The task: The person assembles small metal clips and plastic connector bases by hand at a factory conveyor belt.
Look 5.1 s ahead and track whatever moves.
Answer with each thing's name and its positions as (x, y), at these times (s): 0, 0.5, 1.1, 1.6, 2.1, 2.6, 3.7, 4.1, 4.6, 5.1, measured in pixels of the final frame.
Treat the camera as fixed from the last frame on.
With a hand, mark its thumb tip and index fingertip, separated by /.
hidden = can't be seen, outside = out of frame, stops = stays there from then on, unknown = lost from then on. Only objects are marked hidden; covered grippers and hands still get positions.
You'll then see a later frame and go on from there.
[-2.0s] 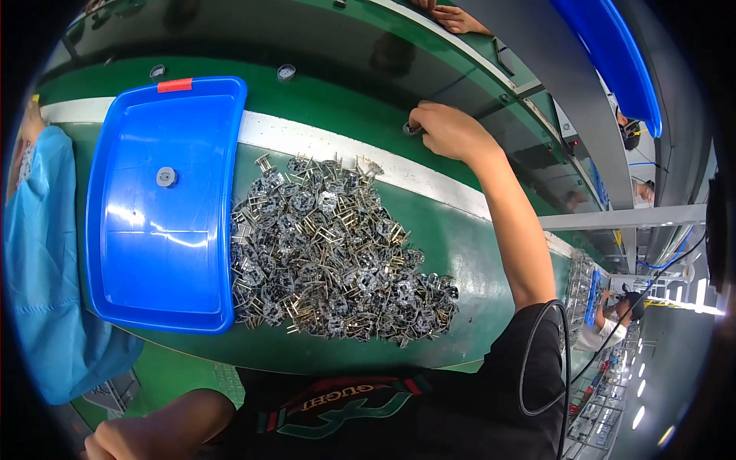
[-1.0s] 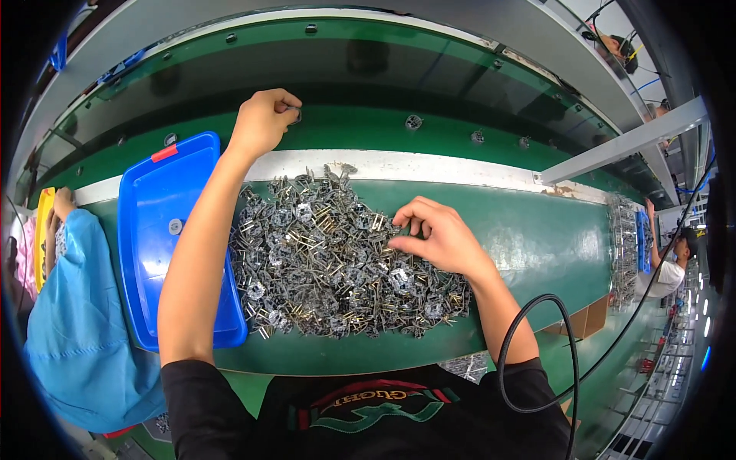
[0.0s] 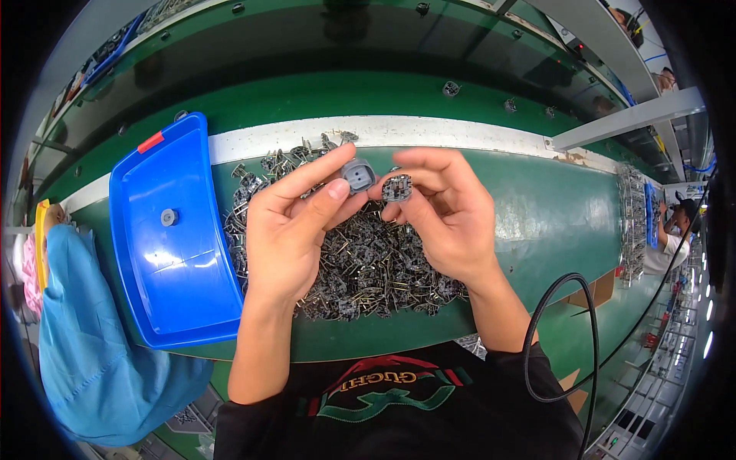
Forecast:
gray plastic connector base: (358, 176) (359, 182) (358, 182) (326, 78) (495, 85) stops
gray plastic connector base: (181, 116) (181, 116) (181, 116) (181, 116) (181, 116) (311, 90) (405, 174) (305, 75) (411, 73) (411, 73)
gray plastic connector base: hidden hidden hidden hidden (178, 98) (178, 98) (178, 98) (178, 98) (231, 85) (378, 142)
metal pronged clip: (397, 187) (366, 186) (358, 188) (335, 79) (494, 83) stops
metal pronged clip: hidden hidden hidden (393, 174) (406, 176) (418, 186) (385, 176) (397, 129) (411, 70) (411, 70)
metal pronged clip: hidden hidden hidden hidden hidden hidden hidden hidden (448, 171) (440, 196)
left hand: (343, 186)/(346, 153) (342, 199)/(346, 160) (357, 208)/(346, 166) (289, 79)/(287, 69) (237, 102)/(235, 79) (295, 116)/(291, 93) (371, 185)/(376, 158) (284, 78)/(281, 73) (216, 101)/(229, 78) (345, 169)/(342, 120)
right hand: (397, 195)/(390, 161) (375, 194)/(377, 169) (375, 185)/(381, 179) (442, 186)/(433, 175) (410, 187)/(410, 178) (426, 187)/(423, 176) (433, 213)/(429, 179) (436, 216)/(427, 201) (454, 180)/(448, 165) (440, 197)/(440, 184)

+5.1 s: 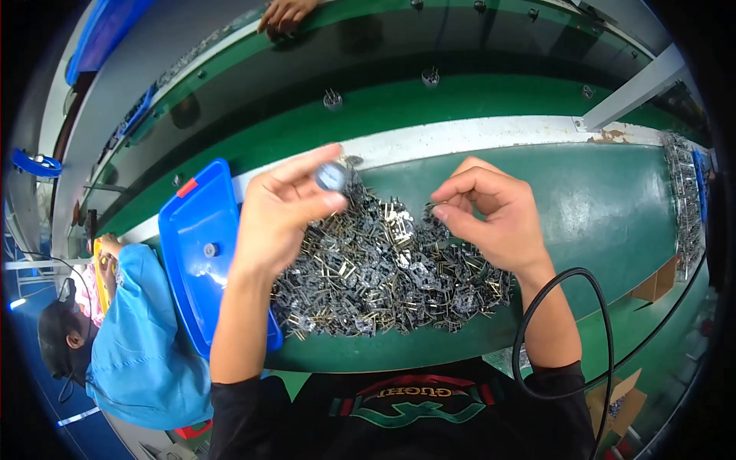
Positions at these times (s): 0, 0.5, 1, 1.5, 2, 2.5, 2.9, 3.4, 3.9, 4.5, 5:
gray plastic connector base: (331, 177) (392, 243) (292, 118) (298, 113) stops
gray plastic connector base: (177, 181) (177, 181) (200, 161) (217, 148) (230, 138) (377, 241) (380, 240) (397, 245) (368, 214) (283, 111) (283, 111)
metal pronged clip: (434, 212) (399, 239) (294, 116) (297, 110) stops
metal pronged clip: hidden hidden hidden (449, 212) (435, 213) (396, 241) (408, 231) (403, 242) (377, 210) (284, 108) (284, 108)
left hand: (340, 196)/(334, 148) (407, 261)/(396, 219) (285, 123)/(287, 113) (216, 143)/(209, 144) (246, 146)/(240, 130) (390, 262)/(383, 217) (366, 236)/(384, 208) (390, 261)/(392, 218) (366, 219)/(366, 192) (250, 106)/(255, 108) (214, 74)/(213, 65)
right hand: (440, 211)/(436, 197) (416, 240)/(410, 226) (465, 207)/(456, 197) (458, 219)/(463, 207) (440, 213)/(434, 199) (409, 240)/(410, 230) (415, 233)/(421, 224) (419, 238)/(423, 233) (416, 231)/(412, 207) (446, 227)/(440, 212) (443, 215)/(454, 210)

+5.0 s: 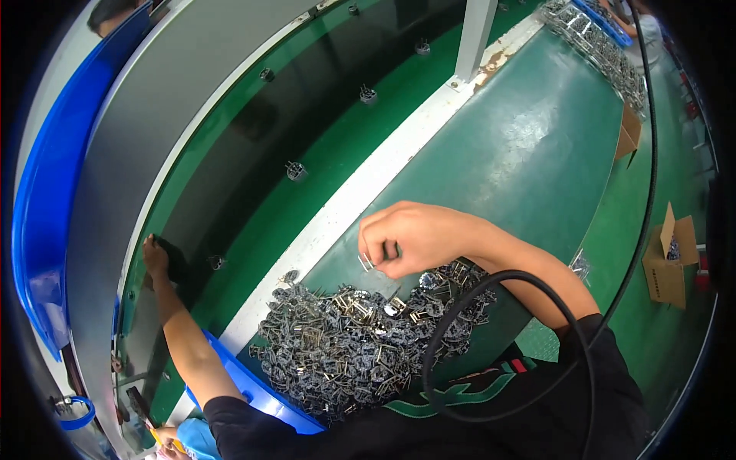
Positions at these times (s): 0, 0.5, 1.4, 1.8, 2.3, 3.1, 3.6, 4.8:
gray plastic connector base: hidden (175, 254) (365, 305) (368, 315) (358, 303) (353, 311) (362, 314) (217, 211)
gray plastic connector base: hidden hidden hidden hidden hidden (187, 378) (187, 378) (185, 324)
metal pronged clip: (367, 261) (368, 223) (384, 269) (386, 271) (402, 207) (382, 280) (386, 278) (216, 209)
left hand: (152, 244)/(146, 237) (188, 259)/(178, 247) (342, 332)/(347, 299) (340, 343)/(355, 307) (333, 343)/(336, 305) (348, 346)/(322, 309) (364, 349)/(334, 314) (190, 305)/(184, 303)
right hand: (390, 273)/(395, 263) (368, 247)/(346, 233) (378, 317)/(359, 312) (377, 316)/(363, 312) (367, 290)/(363, 285) (365, 323)/(351, 319) (361, 321)/(346, 320) (434, 258)/(425, 249)

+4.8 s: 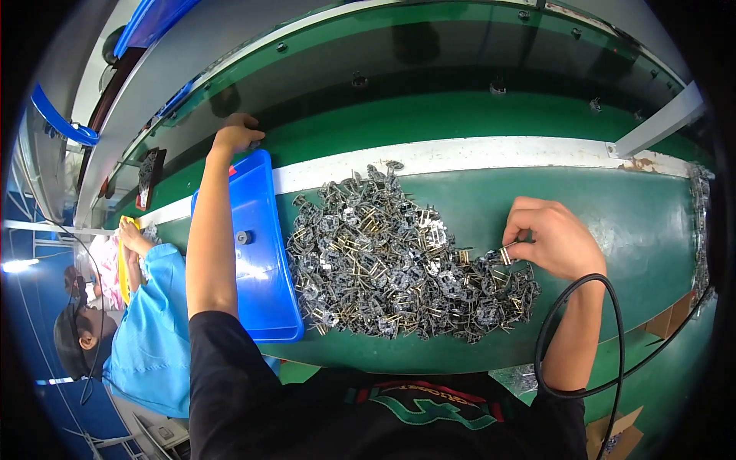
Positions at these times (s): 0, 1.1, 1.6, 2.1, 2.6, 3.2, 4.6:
gray plastic connector base: (254, 143) (473, 204) (489, 244) (447, 223) (327, 113) (348, 105) hidden
gray plastic connector base: (244, 238) (244, 238) (244, 238) (244, 238) (246, 236) (247, 234) (475, 99)
metal pronged clip: (505, 254) (483, 227) (488, 245) (452, 221) (329, 111) (347, 103) hidden
metal pronged clip: hidden hidden hidden hidden (487, 250) (489, 222) (477, 97)
left hand: (271, 131)/(265, 127) (441, 204)/(453, 172) (473, 265)/(487, 214) (439, 214)/(447, 191) (328, 98)/(321, 100) (258, 235)/(253, 223) (252, 286)/(223, 274)
right hand: (519, 251)/(521, 238) (490, 224)/(499, 209) (495, 249)/(503, 235) (491, 231)/(484, 216) (496, 243)/(506, 237) (493, 219)/(492, 204) (479, 92)/(478, 86)

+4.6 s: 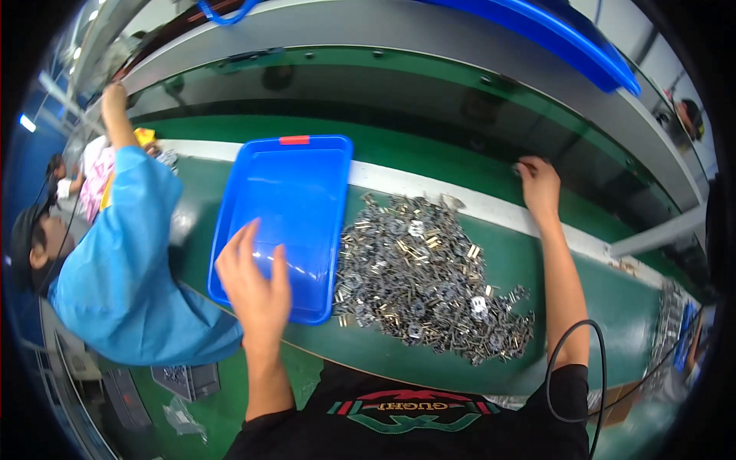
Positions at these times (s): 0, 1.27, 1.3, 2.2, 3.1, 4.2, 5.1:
blue plastic tray: (284, 224) (365, 229) (373, 226) (609, 83) (421, 6) outside outside
left hand: (277, 257)/(252, 233) (297, 367)/(258, 315) (305, 379)/(265, 322) (343, 328)/(351, 322) (277, 256)/(278, 245) (351, 75)/(351, 68) (421, 192)/(426, 155)
right hand: (520, 164)/(520, 160) (420, 369)/(437, 331) (438, 373)/(449, 348) unknown

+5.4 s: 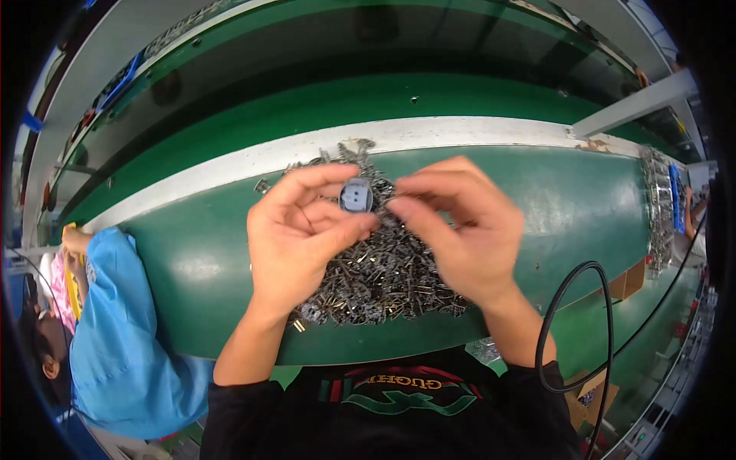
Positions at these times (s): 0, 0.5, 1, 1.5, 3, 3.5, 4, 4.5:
gray plastic connector base: (357, 195) (350, 213) (385, 199) (389, 212) hidden hidden (392, 67) (392, 67)
gray plastic connector base: hidden hidden hidden hidden hidden (231, 158) (386, 212) (400, 215)
metal pronged clip: (385, 198) (383, 231) (423, 196) (400, 208) hidden hidden (392, 65) (392, 65)
left hand: (364, 223)/(350, 163) (331, 208)/(328, 175) (366, 222)/(352, 177) (387, 232)/(384, 190) (135, 175)/(129, 169) (220, 158)/(225, 142) (389, 232)/(388, 179) (409, 235)/(410, 189)
right hand: (400, 205)/(404, 181) (379, 217)/(380, 203) (421, 196)/(425, 180) (412, 216)/(409, 196) (416, 206)/(419, 192) (429, 206)/(425, 195) (437, 217)/(447, 199) (432, 216)/(442, 202)

